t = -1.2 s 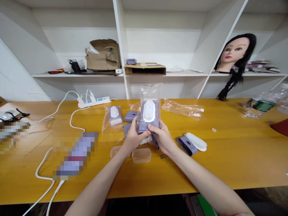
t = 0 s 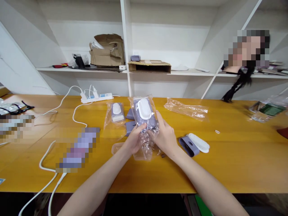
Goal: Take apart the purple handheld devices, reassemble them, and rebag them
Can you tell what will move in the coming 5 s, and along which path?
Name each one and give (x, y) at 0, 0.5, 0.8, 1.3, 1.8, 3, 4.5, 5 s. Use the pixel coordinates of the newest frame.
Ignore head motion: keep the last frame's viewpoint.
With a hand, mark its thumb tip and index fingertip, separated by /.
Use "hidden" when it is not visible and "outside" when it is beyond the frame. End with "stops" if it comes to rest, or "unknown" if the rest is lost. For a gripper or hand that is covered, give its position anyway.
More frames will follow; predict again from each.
purple device with white oval top: (144, 114) (135, 113) (142, 113) (170, 108) (165, 114) stops
clear plastic bag: (145, 127) (142, 127) (147, 123) (176, 114) (180, 116) stops
purple slotted device body: (130, 127) (130, 127) (130, 127) (130, 127) (130, 127) (140, 126) (132, 115) (138, 115)
purple end cap with spring: (160, 141) (160, 141) (160, 141) (160, 141) (160, 141) (160, 140) (166, 127) (179, 112)
left hand: (148, 124)/(150, 122) (142, 120)/(145, 117) (148, 120)/(154, 120) (148, 123)/(153, 120) (148, 124)/(153, 122) (139, 130)/(140, 121) (127, 114)/(131, 114) (138, 124)/(131, 104)
right hand: (149, 129)/(155, 109) (155, 115)/(151, 115) (153, 122)/(153, 117) (180, 114)/(183, 111) (179, 118)/(178, 112) (161, 147)/(155, 140) (177, 133)/(163, 116) (187, 116)/(176, 104)

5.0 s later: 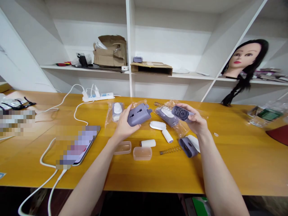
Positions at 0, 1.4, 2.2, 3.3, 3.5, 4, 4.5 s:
purple slotted device body: (139, 115) (147, 124) (148, 125) (147, 125) (147, 125) (150, 127) (149, 129)
purple end cap with spring: (180, 113) (168, 119) (167, 119) (164, 120) stops
left hand: (139, 124)/(132, 104) (145, 133)/(147, 115) (146, 134)/(148, 115) (144, 135)/(148, 114) (145, 135)/(149, 115) (150, 135)/(150, 115) (150, 140)/(148, 114)
right hand: (187, 118)/(177, 106) (167, 126)/(163, 111) (166, 123)/(163, 108) (162, 125)/(160, 111) (160, 126)/(160, 111) (162, 117)/(161, 112) (161, 116)/(159, 111)

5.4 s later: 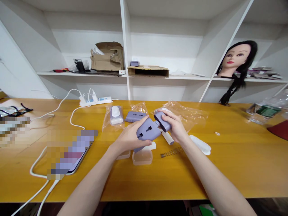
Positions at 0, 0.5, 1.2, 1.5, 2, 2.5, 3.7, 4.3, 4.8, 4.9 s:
purple slotted device body: (148, 131) (147, 132) (143, 127) (145, 128) (147, 132) (146, 131) (134, 116) (135, 120) (134, 116) (134, 119)
purple end cap with spring: (162, 121) (160, 122) (155, 124) (157, 123) (157, 124) (156, 125) (154, 123) (156, 129) (153, 128) (152, 131)
left hand: (149, 141)/(147, 115) (148, 143)/(148, 116) (148, 138)/(144, 112) (148, 139)/(144, 113) (150, 144)/(148, 114) (148, 142)/(146, 114) (125, 112)/(124, 109) (126, 116)/(125, 109) (133, 118)/(130, 107) (142, 122)/(139, 111)
right hand: (161, 116)/(158, 111) (158, 118)/(155, 112) (156, 119)/(151, 110) (158, 118)/(153, 111) (157, 119)/(152, 112) (162, 116)/(150, 111) (153, 125)/(153, 122) (154, 134)/(154, 129) (149, 134)/(152, 127) (151, 131)/(151, 125)

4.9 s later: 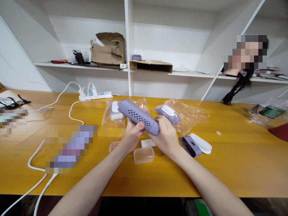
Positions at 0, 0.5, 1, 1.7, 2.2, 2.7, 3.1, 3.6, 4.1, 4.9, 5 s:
purple slotted device body: (135, 115) (129, 118) (129, 117) (134, 117) (134, 118) (135, 121) (135, 119) (150, 104) (153, 108) (160, 108) (161, 109)
purple end cap with spring: (154, 128) (152, 127) (153, 127) (146, 137) (144, 139) (144, 143) (143, 140) (148, 124) (148, 129) (152, 129) (152, 126)
left hand: (144, 119)/(140, 107) (146, 127)/(146, 114) (141, 127)/(146, 114) (134, 127)/(144, 110) (134, 125)/(142, 111) (136, 128)/(144, 112) (134, 123)/(144, 109) (149, 127)/(142, 109) (147, 129)/(144, 112) (142, 121)/(149, 119) (149, 126)/(146, 116)
right hand: (153, 128)/(153, 122) (154, 129)/(149, 122) (141, 140)/(148, 112) (147, 140)/(145, 126) (142, 144)/(141, 132) (142, 150)/(138, 137) (141, 146)/(138, 135) (152, 120)/(150, 119) (157, 117)/(153, 108) (159, 115)/(159, 110) (160, 114)/(162, 110)

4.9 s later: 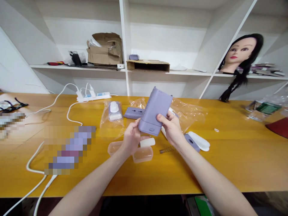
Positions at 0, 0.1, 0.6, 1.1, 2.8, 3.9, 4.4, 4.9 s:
purple slotted device body: (157, 107) (159, 108) (157, 110) (157, 111) (151, 132) (152, 124) stops
purple end cap with spring: (149, 128) (150, 125) (146, 128) (149, 131) (143, 121) (139, 123) (140, 124) (142, 123)
left hand: (140, 121)/(147, 119) (147, 126)/(144, 115) (146, 130)/(144, 119) (156, 131)/(151, 121) (143, 127)/(143, 117) (141, 120)/(142, 114) (142, 122)/(142, 114) (141, 126)/(143, 113)
right hand: (157, 114)/(157, 109) (157, 113)/(159, 109) (152, 118)/(158, 112) (154, 117)/(159, 110) (145, 134)/(144, 117) (152, 129)/(149, 112) (152, 130)/(148, 113) (156, 125)/(150, 112)

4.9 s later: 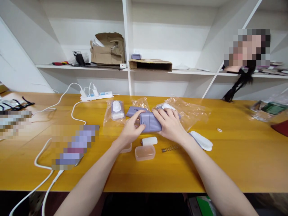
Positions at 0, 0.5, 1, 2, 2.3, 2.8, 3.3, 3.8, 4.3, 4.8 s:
purple slotted device body: (155, 122) (155, 121) (153, 121) (146, 150) (150, 138) (150, 136) (140, 119) (137, 123) (140, 111) (139, 116)
purple end cap with spring: (144, 122) (143, 119) (141, 116) (152, 124) (160, 116) (161, 117) (159, 115) (157, 128) (154, 123) (146, 135)
left hand: (143, 125)/(146, 112) (145, 121)/(144, 114) (145, 118)/(141, 114) (149, 119)/(151, 120) (155, 126)/(154, 122) (155, 129)/(155, 122) (131, 112)/(129, 106) (120, 107)/(127, 108) (133, 105)/(141, 105) (137, 110)/(147, 110)
right hand: (159, 124)/(152, 111) (158, 125)/(153, 110) (146, 127)/(155, 109) (152, 125)/(148, 122) (161, 117)/(159, 110) (159, 119)/(162, 119) (158, 122)/(158, 115) (151, 136)/(156, 128) (157, 123)/(154, 122) (149, 135)/(145, 120)

